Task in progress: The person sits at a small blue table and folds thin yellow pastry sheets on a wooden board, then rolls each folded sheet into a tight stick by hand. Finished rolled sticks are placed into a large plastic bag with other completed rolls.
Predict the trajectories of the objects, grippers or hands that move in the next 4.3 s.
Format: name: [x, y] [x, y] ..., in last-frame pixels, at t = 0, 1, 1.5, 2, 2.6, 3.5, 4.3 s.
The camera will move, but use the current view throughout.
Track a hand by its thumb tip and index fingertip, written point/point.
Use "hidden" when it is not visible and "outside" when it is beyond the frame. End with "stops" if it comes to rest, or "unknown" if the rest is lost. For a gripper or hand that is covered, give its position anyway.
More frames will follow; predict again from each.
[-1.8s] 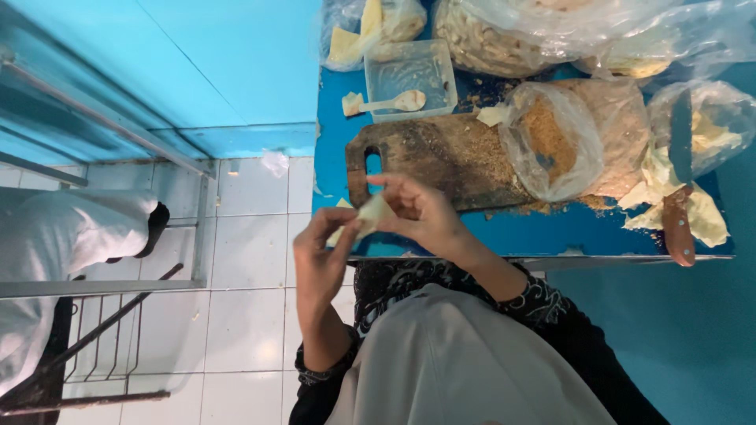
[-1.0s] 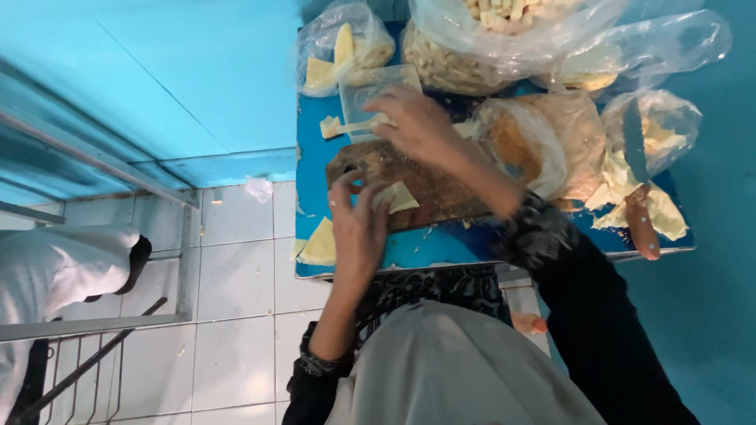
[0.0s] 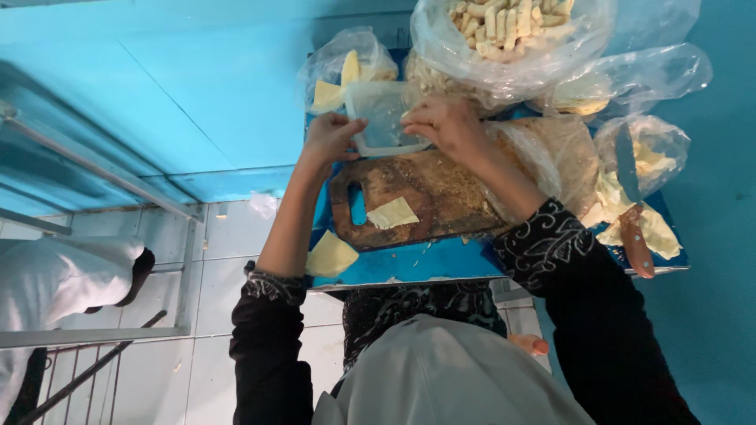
white plastic spoon: hidden [384, 107] [391, 115] stops
left hand: [371, 113]/[359, 121] [370, 121]/[362, 117] [369, 112]/[366, 131] [354, 138]/[345, 139] [393, 240]/[397, 212] [405, 244]/[412, 215] [398, 252]/[403, 224]
right hand: [406, 131]/[404, 121] [409, 94]/[392, 76] [446, 146]/[439, 145] [428, 144]/[428, 142] [430, 213]/[415, 191] [523, 195]/[512, 174] [400, 221]/[396, 204]

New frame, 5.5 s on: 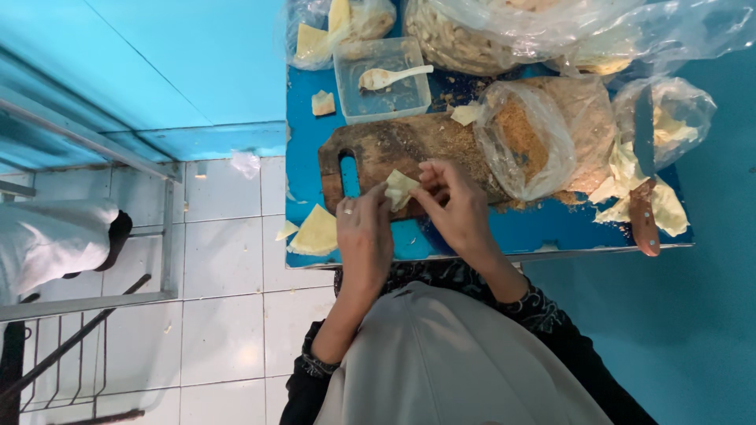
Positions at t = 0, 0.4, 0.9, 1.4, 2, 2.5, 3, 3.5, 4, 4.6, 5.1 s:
right hand: [417, 189]/[427, 165] [426, 183]/[430, 158] [414, 189]/[420, 160] [415, 185]/[421, 156] [405, 191]/[410, 163] [400, 198]/[399, 183] [400, 211]/[397, 187] [403, 194]/[403, 186] [404, 193]/[411, 185] [405, 191]/[411, 184] [398, 193]/[404, 183]

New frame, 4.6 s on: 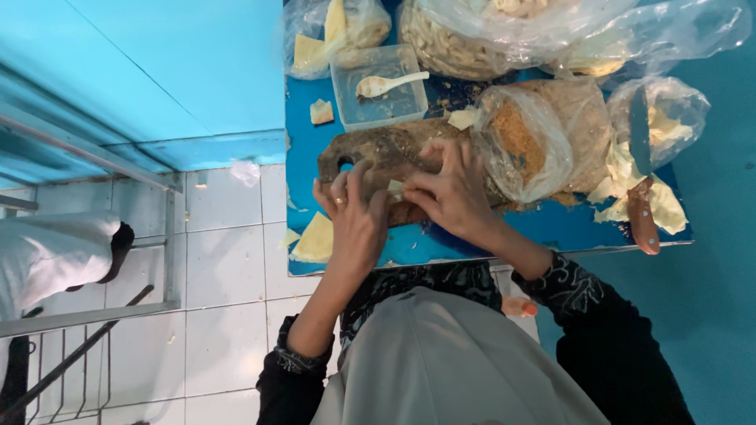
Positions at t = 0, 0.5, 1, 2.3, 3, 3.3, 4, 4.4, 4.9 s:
stack of yellow pastry sheets: [313, 241] [313, 241] [313, 241] [313, 241] [330, 248] [341, 237] [386, 214] stops
left hand: [387, 202]/[383, 194] [382, 206]/[377, 196] [354, 195]/[340, 175] [316, 247]/[302, 230] [316, 245]/[310, 238] [330, 243]/[312, 219] [380, 229]/[377, 208] [368, 219]/[381, 214] [387, 222]/[385, 218]
right hand: [405, 197]/[410, 190] [398, 200]/[403, 190] [386, 166]/[395, 156] unknown

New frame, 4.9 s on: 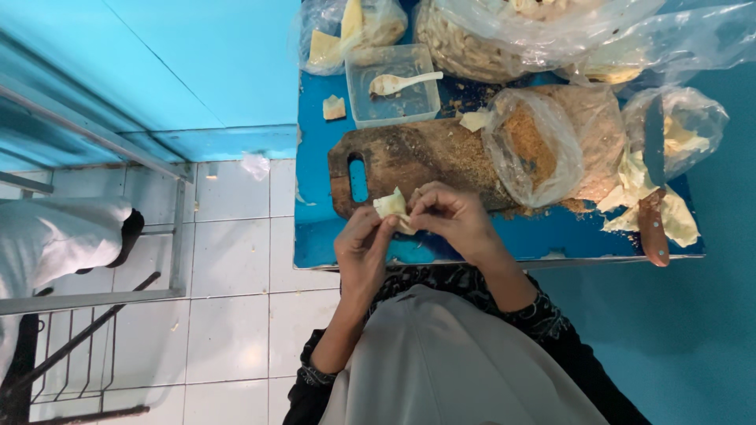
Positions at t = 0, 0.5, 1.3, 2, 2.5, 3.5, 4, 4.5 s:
stack of yellow pastry sheets: [392, 208] [371, 207] [385, 213] [379, 221] [364, 216] [359, 230] [363, 230] [329, 219]
thin yellow pastry sheet: hidden [433, 181] [401, 164] stops
thin yellow pastry sheet: hidden hidden hidden [417, 194] [397, 179] [403, 174] stops
thin yellow pastry sheet: hidden hidden hidden hidden hidden [396, 213] [395, 204] [395, 186]
left hand: [395, 218]/[393, 214] [360, 218]/[364, 212] [378, 226]/[381, 222] [367, 225]/[369, 222] [350, 222]/[359, 213] [342, 243]/[351, 219] [357, 230]/[352, 222] [330, 231]/[334, 214]
right hand: [411, 220]/[413, 214] [446, 173]/[442, 165] [400, 216]/[398, 209] [430, 198]/[427, 190] [404, 199]/[397, 174] [423, 207]/[416, 205] [424, 200]/[416, 198] [402, 210]/[402, 190]

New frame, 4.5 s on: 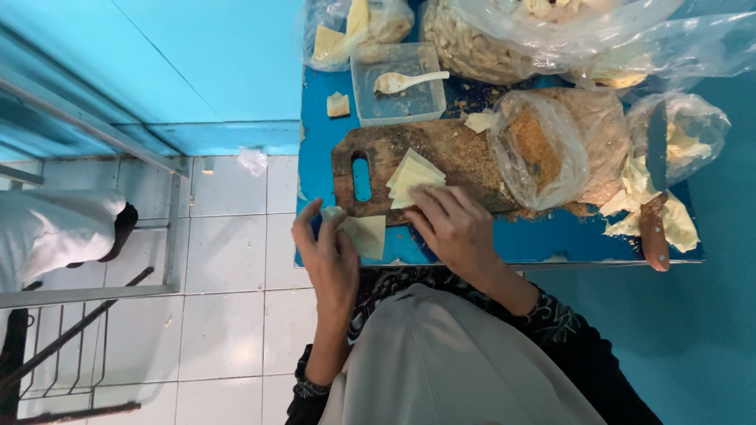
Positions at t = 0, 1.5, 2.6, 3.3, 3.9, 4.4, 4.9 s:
white plastic spoon: [405, 81] [405, 81] [397, 100] [429, 168] [431, 145] [439, 142] [402, 104]
stack of yellow pastry sheets: [335, 218] hidden [333, 234] stops
thin yellow pastry sheet: [367, 235] [418, 210] [429, 214] stops
left hand: [336, 231]/[342, 214] [359, 225]/[361, 210] [407, 194]/[401, 172] [438, 191]/[445, 204] [440, 176]/[450, 188] [446, 171]/[455, 185] [406, 132]/[398, 127]
right hand: [411, 211]/[412, 192] [422, 210]/[426, 193] [421, 126]/[424, 112] [480, 181]/[444, 152] [514, 164]/[487, 147] [490, 166]/[458, 144] [474, 178]/[456, 165]

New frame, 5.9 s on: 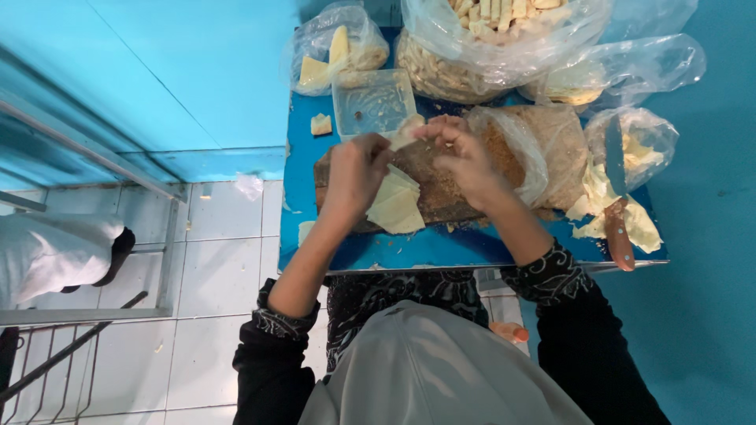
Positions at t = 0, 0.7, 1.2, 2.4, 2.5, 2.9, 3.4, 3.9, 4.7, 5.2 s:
white plastic spoon: [403, 136] [364, 122] stops
thin yellow pastry sheet: [397, 213] [402, 213] [395, 211] [390, 210] [390, 210] [390, 210] [390, 210] [390, 210] [390, 210] [379, 207]
left hand: [388, 150]/[386, 144] [387, 200]/[376, 191] [372, 202]/[366, 199] [370, 220]/[369, 199] [369, 220]/[369, 200] [364, 221]/[365, 204] [356, 217]/[356, 202] [368, 205]/[367, 194] [361, 214]/[355, 210] [365, 217]/[360, 209]
right hand: [436, 168]/[416, 137] [441, 194]/[411, 182] [441, 189]/[411, 175] [409, 171]/[379, 153] [410, 136]/[384, 123] [412, 126]/[402, 130] [401, 188]/[374, 182] [507, 165]/[499, 144] [440, 172]/[453, 158] [392, 207]/[383, 192]

